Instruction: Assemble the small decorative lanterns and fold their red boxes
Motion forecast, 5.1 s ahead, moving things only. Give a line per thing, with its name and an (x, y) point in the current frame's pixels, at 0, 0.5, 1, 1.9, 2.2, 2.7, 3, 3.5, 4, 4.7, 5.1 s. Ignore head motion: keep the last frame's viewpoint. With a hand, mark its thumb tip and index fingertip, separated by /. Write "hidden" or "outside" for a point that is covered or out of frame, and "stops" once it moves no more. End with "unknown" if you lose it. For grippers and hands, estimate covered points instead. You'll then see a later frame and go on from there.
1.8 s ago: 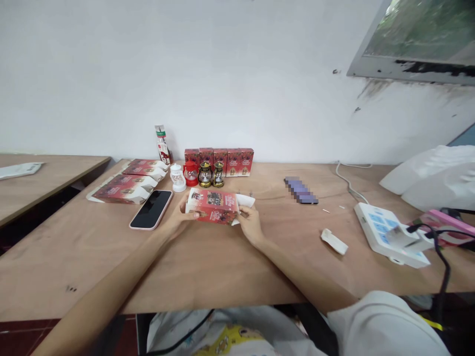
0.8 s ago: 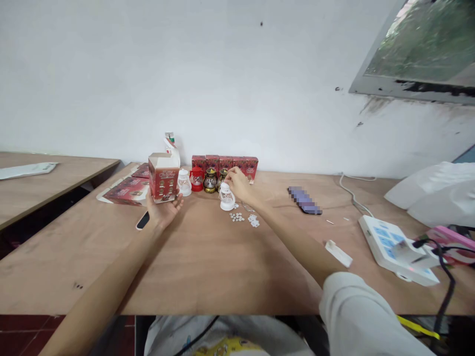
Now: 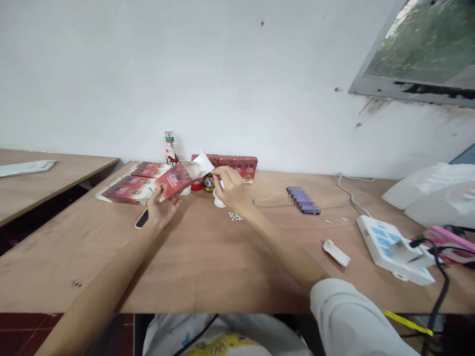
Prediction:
red lantern box: (175, 180) (186, 177) (199, 156) (188, 154) (194, 155) (112, 197) (109, 210) (114, 208) (116, 205) (110, 204) (110, 204)
white mini lantern: (219, 199) (219, 199) (219, 199) (219, 199) (219, 199) (219, 199) (219, 199) (219, 199) (219, 199) (217, 195) (204, 201)
left hand: (163, 185)/(164, 187) (187, 182)/(165, 166) (210, 166)/(206, 146) (200, 167)/(205, 152) (204, 169)/(210, 151) (156, 195)/(151, 199) (120, 216)/(123, 201) (121, 218)/(123, 199) (127, 210)/(125, 193) (206, 231)/(202, 212) (206, 208)/(200, 203)
right hand: (215, 176)/(208, 177) (217, 173)/(212, 174) (210, 166)/(220, 161) (216, 163)/(212, 170) (225, 160)/(220, 164) (307, 139)/(287, 130) (310, 141)/(290, 133) (294, 144)/(277, 131) (239, 158)/(237, 155) (219, 203)/(210, 191) (206, 205)/(209, 190)

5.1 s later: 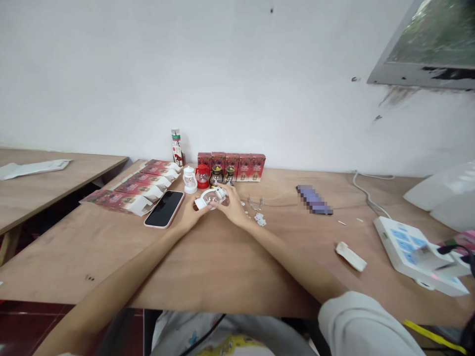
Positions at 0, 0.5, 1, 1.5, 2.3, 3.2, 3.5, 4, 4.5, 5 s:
white mini lantern: (210, 199) (199, 196) (207, 200) (208, 206) (196, 196) (194, 196) (195, 196) (195, 196) (198, 201) (210, 213)
left hand: (212, 206)/(206, 201) (202, 198)/(192, 195) (209, 206)/(200, 198) (198, 198)/(198, 200) (187, 192)/(188, 195) (185, 192)/(189, 194) (185, 193)/(188, 194) (185, 192)/(188, 195) (208, 205)/(195, 192) (216, 216)/(215, 204)
right hand: (212, 203)/(215, 187) (225, 202)/(224, 206) (209, 219)/(211, 213) (227, 198)/(223, 205) (237, 191)/(234, 194) (230, 194)/(222, 191) (257, 183)/(256, 183) (257, 194)/(259, 190) (245, 196)/(243, 189) (217, 216)/(217, 213)

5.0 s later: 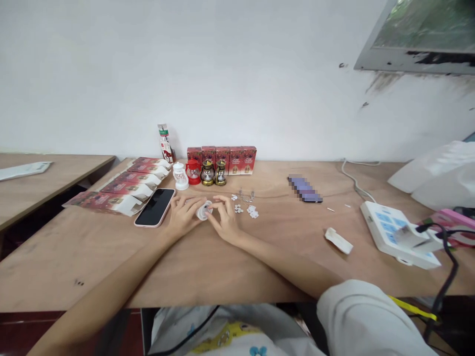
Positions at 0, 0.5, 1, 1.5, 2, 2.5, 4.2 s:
right hand: (208, 212)/(209, 209) (212, 207)/(210, 209) (233, 196)/(232, 197) (244, 205)/(242, 192) (240, 194)/(238, 190) (208, 214)/(207, 214) unknown

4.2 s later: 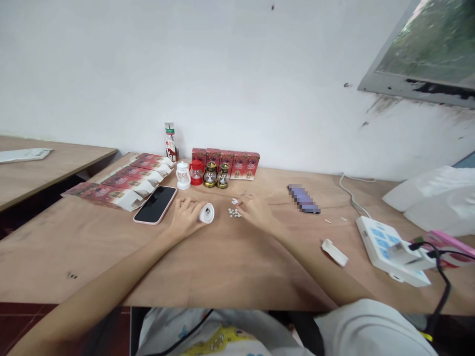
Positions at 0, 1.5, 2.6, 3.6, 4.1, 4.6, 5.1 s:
left hand: (209, 216)/(207, 203) (211, 216)/(211, 207) (212, 217)/(209, 207) (206, 208)/(218, 208) (202, 204)/(213, 200) stops

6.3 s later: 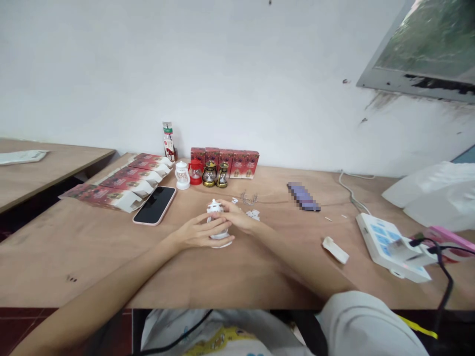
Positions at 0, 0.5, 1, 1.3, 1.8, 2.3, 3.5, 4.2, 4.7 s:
white mini lantern: (217, 223) (185, 185) (180, 182) stops
red lantern box: (252, 165) (252, 165) (252, 165) (249, 165) (254, 168) (238, 185) (215, 206) (210, 200) (211, 205)
left hand: (217, 234)/(231, 240) (214, 228)/(220, 221) (204, 214)/(205, 203) (201, 212)/(197, 198) (197, 209)/(198, 204) (198, 204)/(201, 196) (205, 208)/(203, 193) (192, 197)/(197, 197) (197, 202)/(201, 195)
right hand: (209, 212)/(210, 206) (180, 186)/(182, 172) (222, 147)/(217, 139) (250, 165)/(246, 149) (254, 170)/(256, 159) (262, 183)/(257, 183) (239, 208)/(237, 194) (241, 209)/(238, 219) (233, 210)/(233, 213)

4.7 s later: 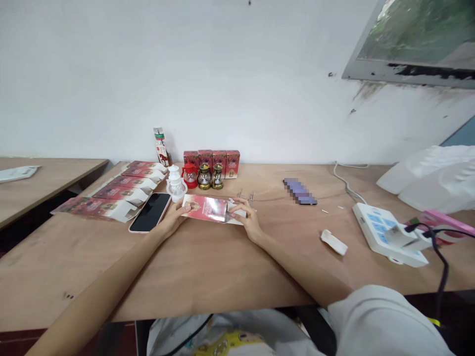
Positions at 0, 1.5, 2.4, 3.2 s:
red lantern box: (207, 209) (203, 200) (204, 204) (186, 195)
left hand: (193, 206)/(197, 199) (192, 208)/(191, 197) (203, 220)/(199, 204) (198, 210)/(187, 196)
right hand: (229, 211)/(230, 215) (223, 198)/(226, 199) (214, 182)/(213, 187) (216, 164)/(217, 169)

